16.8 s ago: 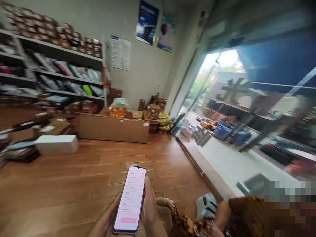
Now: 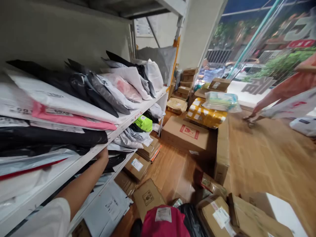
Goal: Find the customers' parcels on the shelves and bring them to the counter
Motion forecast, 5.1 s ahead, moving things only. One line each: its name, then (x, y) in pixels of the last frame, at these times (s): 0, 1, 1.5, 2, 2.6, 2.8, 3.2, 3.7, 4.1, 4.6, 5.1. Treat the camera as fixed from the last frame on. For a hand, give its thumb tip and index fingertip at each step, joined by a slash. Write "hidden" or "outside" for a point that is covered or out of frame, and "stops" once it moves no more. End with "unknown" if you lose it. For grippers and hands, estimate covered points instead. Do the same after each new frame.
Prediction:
smartphone: hidden hidden hidden (169, 149) (173, 154) (179, 153) (179, 157) (177, 157) (175, 153) (166, 144) (153, 136)
magenta mailer bag: hidden hidden hidden (155, 156) (161, 160) (167, 158) (163, 157) (163, 160) (160, 156) (157, 154) (146, 151)
pale grey mailer bag labelled 7009: (126, 138) (126, 138) (137, 136) (130, 146) (128, 147) (128, 146) (128, 145) (129, 146) (130, 144) (133, 139) (134, 129)

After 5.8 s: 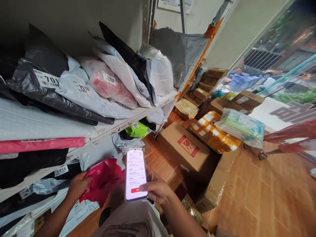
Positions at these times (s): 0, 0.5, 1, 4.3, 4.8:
smartphone: (136, 175) (132, 173) (122, 174) (118, 151) (122, 158)
magenta mailer bag: (103, 180) hidden hidden (96, 174) (83, 208)
pale grey mailer bag labelled 7009: (99, 156) (94, 156) (86, 156) (100, 151) (91, 166)
right hand: (140, 188)/(135, 164) (133, 196)/(133, 159) (135, 168)/(116, 169) (118, 144)/(114, 148) (120, 153)/(117, 155)

